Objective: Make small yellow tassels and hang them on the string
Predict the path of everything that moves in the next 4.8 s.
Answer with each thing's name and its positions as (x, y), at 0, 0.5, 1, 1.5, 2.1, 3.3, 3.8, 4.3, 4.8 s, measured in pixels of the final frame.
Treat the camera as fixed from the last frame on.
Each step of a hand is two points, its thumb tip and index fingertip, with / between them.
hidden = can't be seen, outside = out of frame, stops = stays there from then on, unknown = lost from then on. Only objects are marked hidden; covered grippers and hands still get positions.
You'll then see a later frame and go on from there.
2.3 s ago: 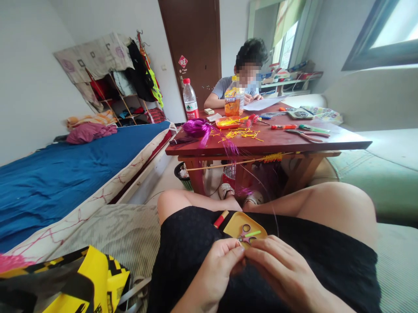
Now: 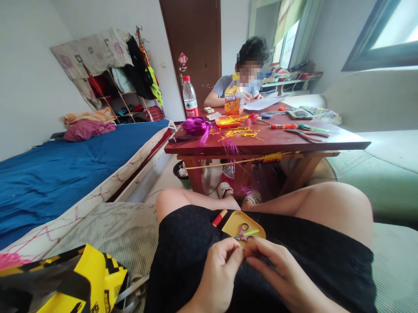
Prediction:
small yellow tassel: hidden (235, 237) (230, 231) (236, 234) hidden (233, 234) (258, 235) hidden hidden
green-handled awl: (251, 232) (259, 231) (266, 231) (272, 230) (253, 264) (249, 248) (270, 227) (284, 228) hidden
red thread spool: (219, 217) (219, 217) (219, 217) (219, 217) (219, 217) (219, 217) (218, 218) (200, 191) (241, 235)
left hand: (247, 242)/(243, 264) (234, 231)/(233, 248) (227, 223)/(225, 239) (232, 227)/(232, 245) (245, 242)/(245, 248) (232, 238)/(234, 247) (227, 229)/(225, 215) (212, 197)/(215, 195) (269, 271)/(257, 246)
right hand: (245, 254)/(247, 265) (248, 235)/(244, 234) (239, 235)/(240, 230) (261, 235)/(256, 237) (256, 252)/(239, 251) (256, 256)/(243, 247) (267, 228)/(259, 235) (280, 215)/(274, 227) (271, 245)/(272, 264)

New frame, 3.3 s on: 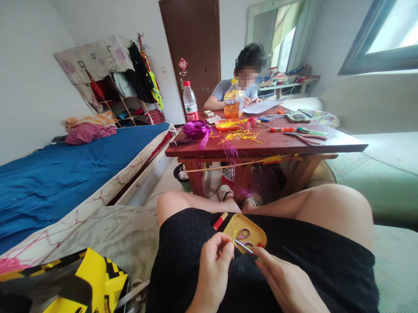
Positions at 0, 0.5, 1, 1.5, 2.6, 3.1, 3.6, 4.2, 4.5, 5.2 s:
small yellow tassel: (234, 237) (259, 238) hidden hidden hidden (277, 308) (276, 310) stops
green-handled awl: (250, 251) (271, 230) (284, 231) hidden hidden hidden (278, 272) hidden hidden hidden
red thread spool: (220, 221) (219, 221) (201, 194) (242, 238) hidden hidden hidden outside outside outside
left hand: (233, 241)/(235, 250) (229, 232)/(226, 218) (213, 200)/(215, 198) (271, 274)/(258, 249) unknown
right hand: (257, 259)/(244, 251) (268, 231)/(260, 238) (280, 217)/(275, 229) (272, 247)/(273, 267) (257, 269)/(268, 287) (256, 267)/(269, 287) (267, 247)/(274, 269) (247, 287)/(269, 295) (250, 282)/(267, 299) (249, 271)/(262, 288)

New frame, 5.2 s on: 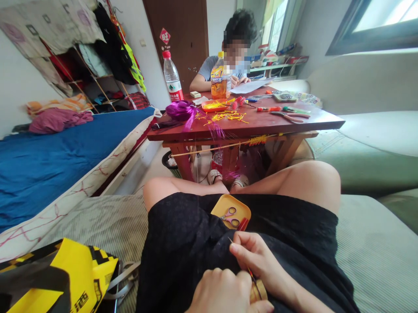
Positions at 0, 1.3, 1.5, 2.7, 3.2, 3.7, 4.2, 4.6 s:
small yellow tassel: (251, 275) hidden hidden hidden (216, 218) (219, 224) (217, 222) (216, 222)
red thread spool: (257, 292) (216, 200) (214, 196) (202, 195) stops
pink-handled scissors: (229, 217) (229, 217) (229, 217) hidden (253, 216) (237, 227) stops
left hand: (266, 304)/(244, 288) (213, 190)/(211, 188) (213, 191)/(210, 188) (204, 203)/(206, 208) (208, 202)/(210, 211) (217, 207)/(218, 219) stops
right hand: (229, 243)/(241, 256) (260, 175)/(262, 189) (248, 180)/(252, 194) (224, 218)/(225, 215) (264, 219)/(259, 218) (236, 235)/(237, 238) (236, 234)/(230, 236) (234, 234)/(226, 230)

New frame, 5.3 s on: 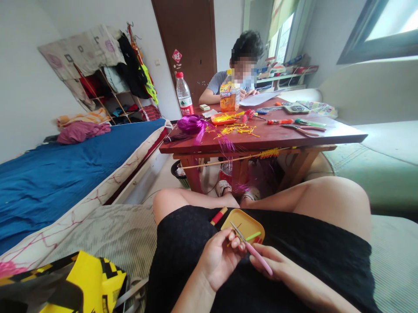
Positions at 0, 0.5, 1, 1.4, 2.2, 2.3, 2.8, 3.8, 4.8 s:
small yellow tassel: (229, 241) hidden hidden hidden hidden hidden (239, 237) stops
pink-handled scissors: (251, 250) (251, 237) (250, 240) (246, 228) (242, 224) stops
left hand: (232, 227)/(230, 240) (233, 220)/(235, 226) unknown
right hand: (249, 256)/(240, 248) (244, 234)/(254, 253) (243, 234)/(249, 251) (255, 228)/(256, 222) (242, 247)/(241, 242) (248, 243)/(248, 241) (255, 224)/(246, 247) (249, 227)/(253, 251) unknown

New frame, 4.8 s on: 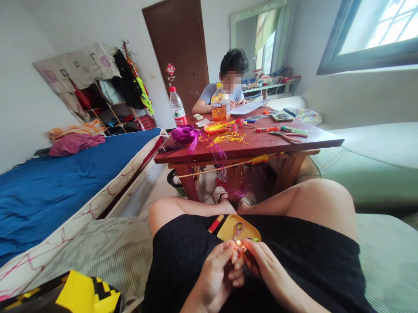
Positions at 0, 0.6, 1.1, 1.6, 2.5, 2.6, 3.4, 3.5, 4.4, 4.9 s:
small yellow tassel: (236, 243) (235, 244) (235, 246) (230, 243) (231, 240) (230, 235) (231, 246) (232, 245) (232, 237) hidden
red lighter: hidden (246, 251) (246, 251) (261, 238) (248, 243) (246, 254) stops
left hand: (234, 244)/(233, 258) (233, 242)/(233, 259) (230, 244)/(231, 262) (225, 245)/(229, 261) (220, 237)/(222, 249) (220, 237)/(222, 252) (227, 244)/(232, 263) (228, 244)/(232, 264) (235, 238)/(238, 246) (174, 178)/(176, 178)

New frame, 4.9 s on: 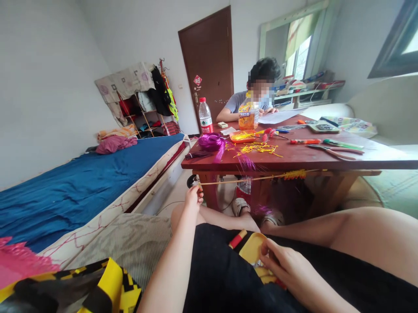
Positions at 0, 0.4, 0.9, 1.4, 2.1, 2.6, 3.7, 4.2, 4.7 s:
left hand: (199, 181)/(200, 181) (202, 181)/(205, 181) (227, 179)/(229, 178) (253, 176)/(252, 177) (228, 204)/(228, 200) (227, 174)/(226, 163) (215, 180)/(217, 182) (257, 249)/(258, 251) (226, 236)/(227, 238)
right hand: (263, 254)/(264, 258) (263, 258)/(265, 264) (266, 264)/(267, 270) (270, 261)/(273, 269) (224, 153)/(224, 151) (234, 160)/(227, 164) (373, 107)/(368, 142) (257, 261)/(256, 276) (255, 273)/(257, 289)

